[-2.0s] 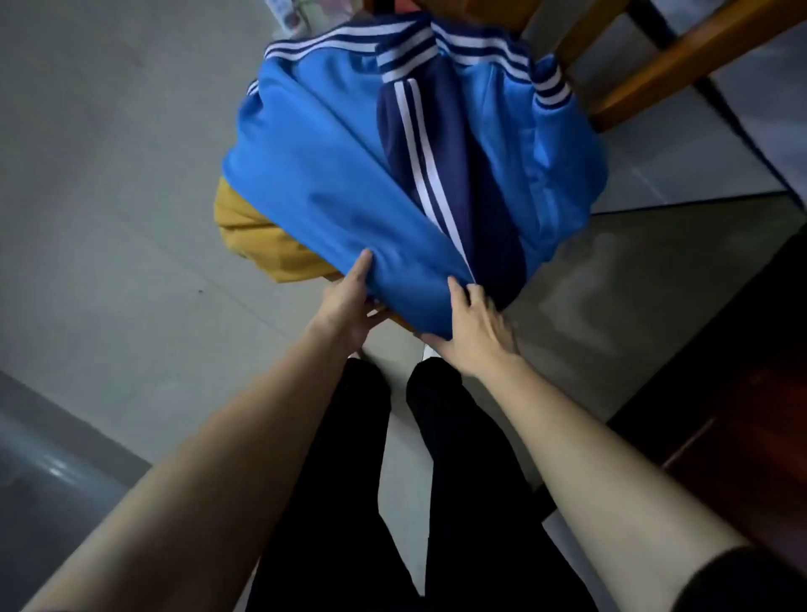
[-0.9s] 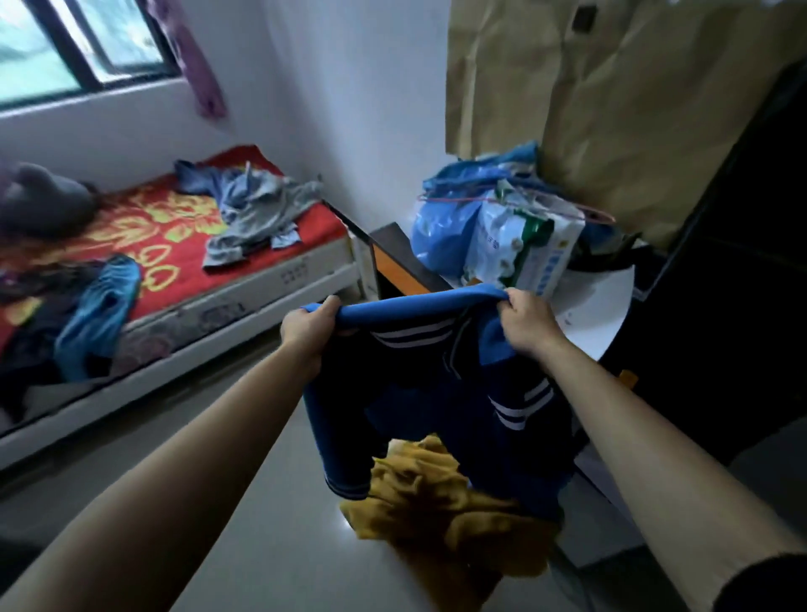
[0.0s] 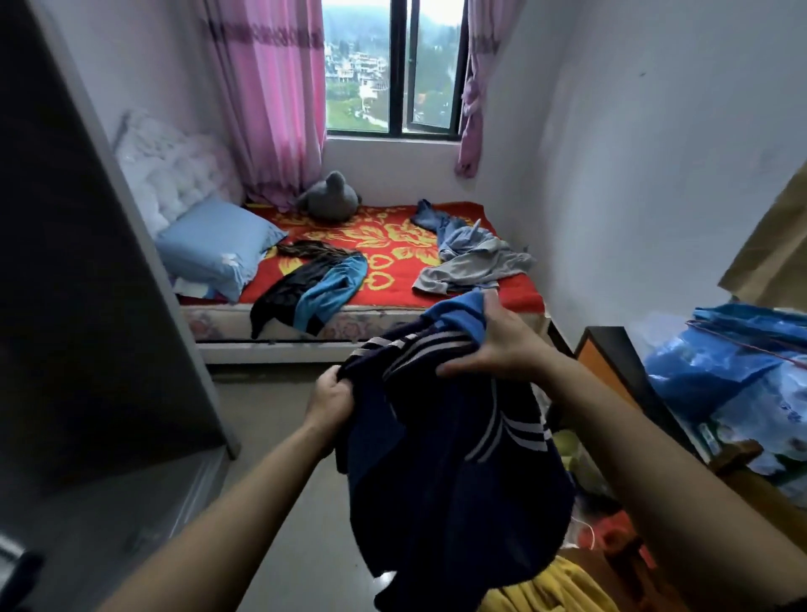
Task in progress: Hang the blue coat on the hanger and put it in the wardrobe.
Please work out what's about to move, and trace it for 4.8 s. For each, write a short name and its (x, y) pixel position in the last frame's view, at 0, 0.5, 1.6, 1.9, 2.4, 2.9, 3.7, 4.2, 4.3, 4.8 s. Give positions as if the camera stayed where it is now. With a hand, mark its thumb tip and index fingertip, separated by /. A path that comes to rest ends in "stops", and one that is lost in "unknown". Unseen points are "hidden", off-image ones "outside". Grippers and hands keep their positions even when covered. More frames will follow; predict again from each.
blue jacket with striped navy sleeves: (448, 448) (227, 384) (119, 274) (75, 287) outside outside (2, 357) (122, 355) (130, 356) (114, 336)
light green wire hanger: hidden hidden outside outside outside outside outside (159, 279) (169, 282) (170, 283)
left hand: (350, 379)/(365, 379) (227, 361)/(191, 329) outside outside outside outside outside (17, 289)/(25, 283) (24, 285)/(31, 280) (43, 268)/(44, 276)
right hand: (441, 367)/(467, 314) (263, 278)/(269, 285) (100, 198)/(96, 205) (50, 200)/(65, 208) outside outside (25, 221)/(50, 236) (155, 255)/(169, 272) (166, 260)/(178, 274) (171, 260)/(184, 277)

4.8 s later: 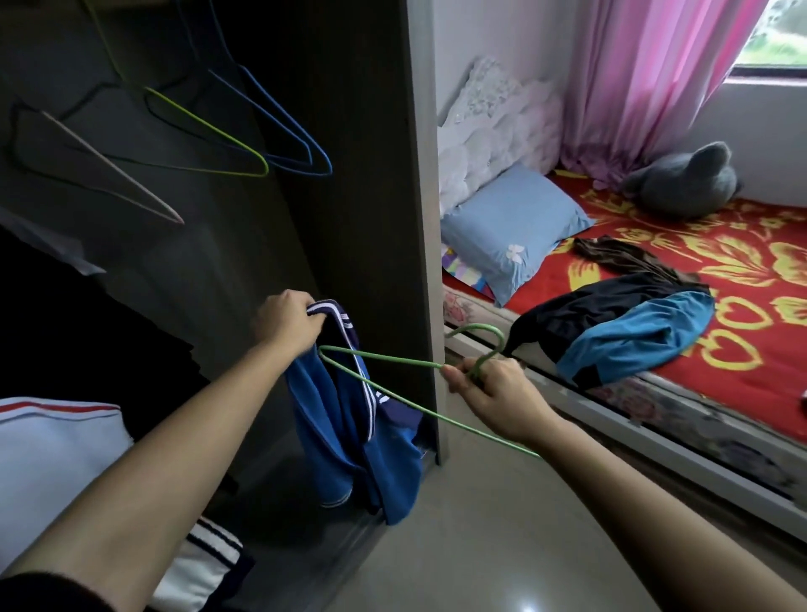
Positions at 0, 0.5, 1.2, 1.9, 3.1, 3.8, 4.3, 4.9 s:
blue jacket with striped navy sleeves: (353, 423) (377, 418) (372, 410) (349, 392) (366, 386) (385, 373) (410, 376) (421, 407)
light green wire hanger: (435, 385) (416, 337) (402, 311) (362, 281) (348, 277) (342, 287) (384, 314) (377, 304)
left hand: (317, 310)/(316, 318) (353, 280)/(355, 283) (362, 261)/(355, 267) (356, 227)/(336, 241) (330, 221)/(313, 230) (322, 238)/(303, 244) (376, 282)/(366, 277) (375, 272)/(369, 276)
right hand: (447, 365)/(455, 389) (414, 293)/(413, 322) (433, 292)/(430, 312) (441, 309)/(446, 285) (442, 325)/(449, 335) (496, 299)/(487, 295) (466, 233)/(463, 246) (456, 299)/(468, 302)

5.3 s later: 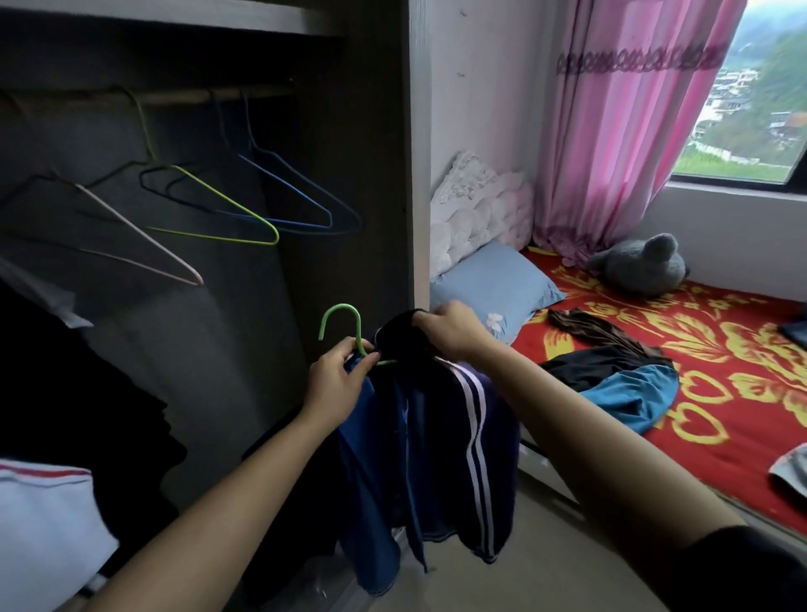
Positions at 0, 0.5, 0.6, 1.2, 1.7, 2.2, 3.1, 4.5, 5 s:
blue jacket with striped navy sleeves: (403, 461) (393, 461) (390, 455) (379, 445) (380, 428) (347, 395) (390, 342) (399, 283) (362, 295)
light green wire hanger: (372, 372) (346, 361) (341, 355) (351, 321) (337, 275) (327, 252) (405, 221) (375, 182) (355, 195)
left hand: (374, 355)/(372, 354) (343, 328)/(342, 332) (340, 322)/(339, 326) (296, 321)/(292, 307) (316, 258)/(319, 297) (305, 251)/(302, 246) (366, 178)/(373, 205) (279, 200)/(287, 192) (290, 199)/(291, 181)
right hand: (414, 318)/(428, 341) (426, 358)/(422, 347) (426, 352)/(417, 337) (423, 305)/(434, 308) (411, 276)/(424, 284) (404, 252)/(416, 257) (478, 243)/(492, 246) (429, 203)/(441, 213) (416, 219)/(432, 226)

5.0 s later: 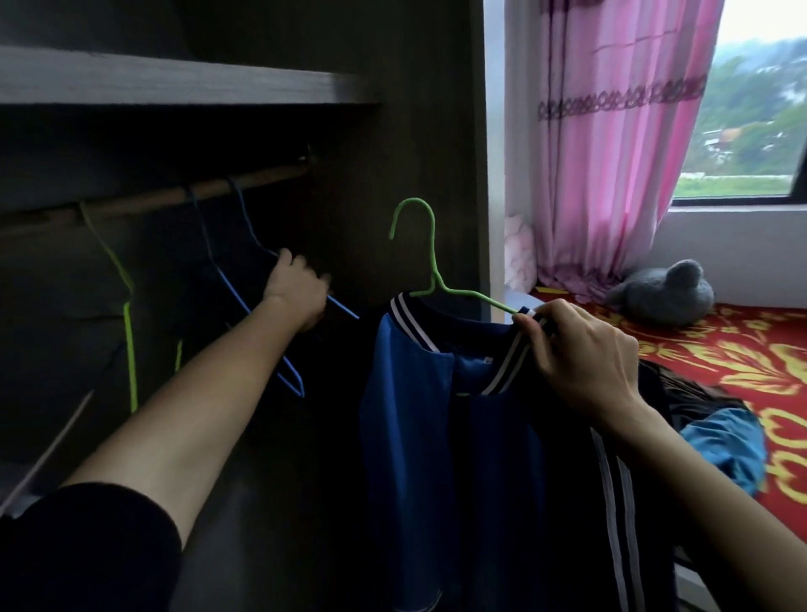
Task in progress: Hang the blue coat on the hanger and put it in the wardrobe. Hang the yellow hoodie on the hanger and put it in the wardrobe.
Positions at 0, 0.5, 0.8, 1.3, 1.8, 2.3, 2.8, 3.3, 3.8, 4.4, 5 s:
blue jacket with striped navy sleeves: (492, 467) (551, 503) (519, 470) (402, 382) (361, 404) (365, 412) (359, 419) stops
light green wire hanger: (441, 303) (497, 328) (447, 304) (336, 202) (299, 241) stops
blue wire hanger: (284, 284) (305, 294) (278, 330) (250, 350) (241, 353) (255, 332) (283, 317) stops
left hand: (319, 298)/(317, 275) (352, 282)/(325, 293) (313, 294)/(289, 324) (272, 310)/(254, 336) (264, 317)/(248, 347) (290, 316)/(285, 336) (517, 440)/(505, 388) unknown
right hand: (518, 319)/(535, 323) (579, 339)/(599, 343) (513, 315)/(539, 326) (385, 196)/(401, 208) (336, 267)/(354, 270) (381, 332)/(398, 307) (657, 509)/(673, 478) unknown

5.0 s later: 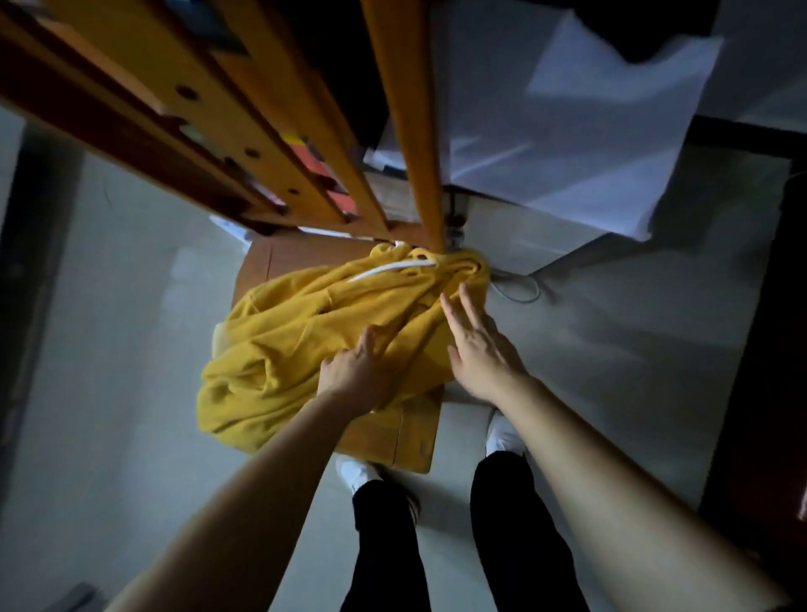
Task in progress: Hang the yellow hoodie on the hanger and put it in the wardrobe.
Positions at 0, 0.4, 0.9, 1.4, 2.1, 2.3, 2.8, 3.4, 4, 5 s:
yellow hoodie: (334, 341) (341, 379) (241, 398) outside outside outside outside outside outside outside
left hand: (388, 370)/(365, 319) (336, 458)/(348, 442) outside unknown
right hand: (448, 347)/(444, 292) (425, 466)/(436, 443) (95, 587)/(123, 476) unknown

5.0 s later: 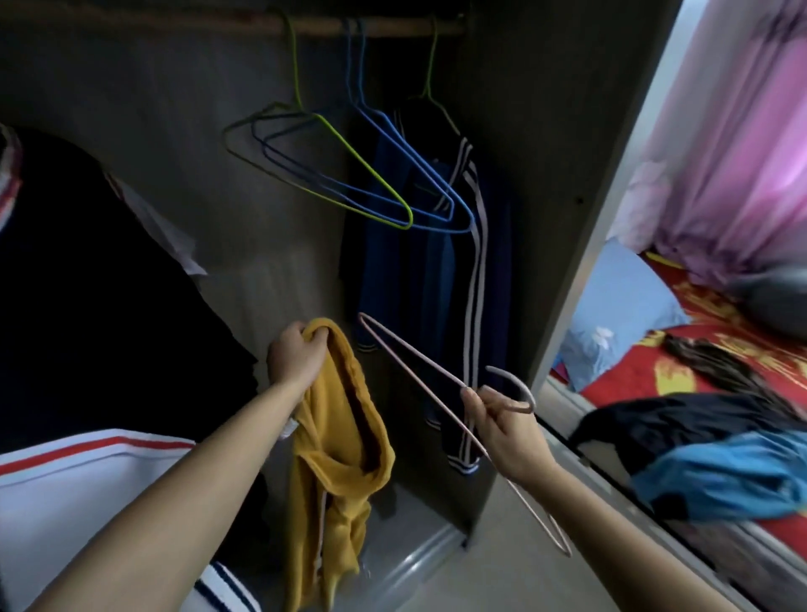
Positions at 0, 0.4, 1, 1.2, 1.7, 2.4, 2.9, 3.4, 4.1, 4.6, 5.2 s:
yellow hoodie: (334, 454) (376, 452) (509, 445) (540, 467) (514, 482) (524, 477) (511, 458) (526, 480) (517, 460) (487, 450) (462, 470)
pale pink wire hanger: (460, 416) (496, 488) outside outside outside (773, 553) outside outside (783, 411) (779, 385) (572, 389)
left hand: (320, 326)/(318, 339) (396, 349)/(387, 351) (439, 365)/(444, 375) (470, 345)/(476, 359) (488, 337)/(498, 354) (542, 365)/(537, 332) (464, 321)/(475, 308) (562, 346)/(562, 347) (582, 306)/(525, 325) (551, 274)/(505, 303) (469, 323)/(434, 332)
right hand: (467, 390)/(473, 422) (495, 452)/(501, 486) (661, 368)/(632, 398) (665, 385)/(658, 425) (670, 411)/(668, 454) (557, 393)/(552, 428) (608, 358)/(602, 400) (626, 342)/(608, 373) (635, 376)/(607, 397) (558, 422)/(619, 416) (630, 383)/(620, 380)

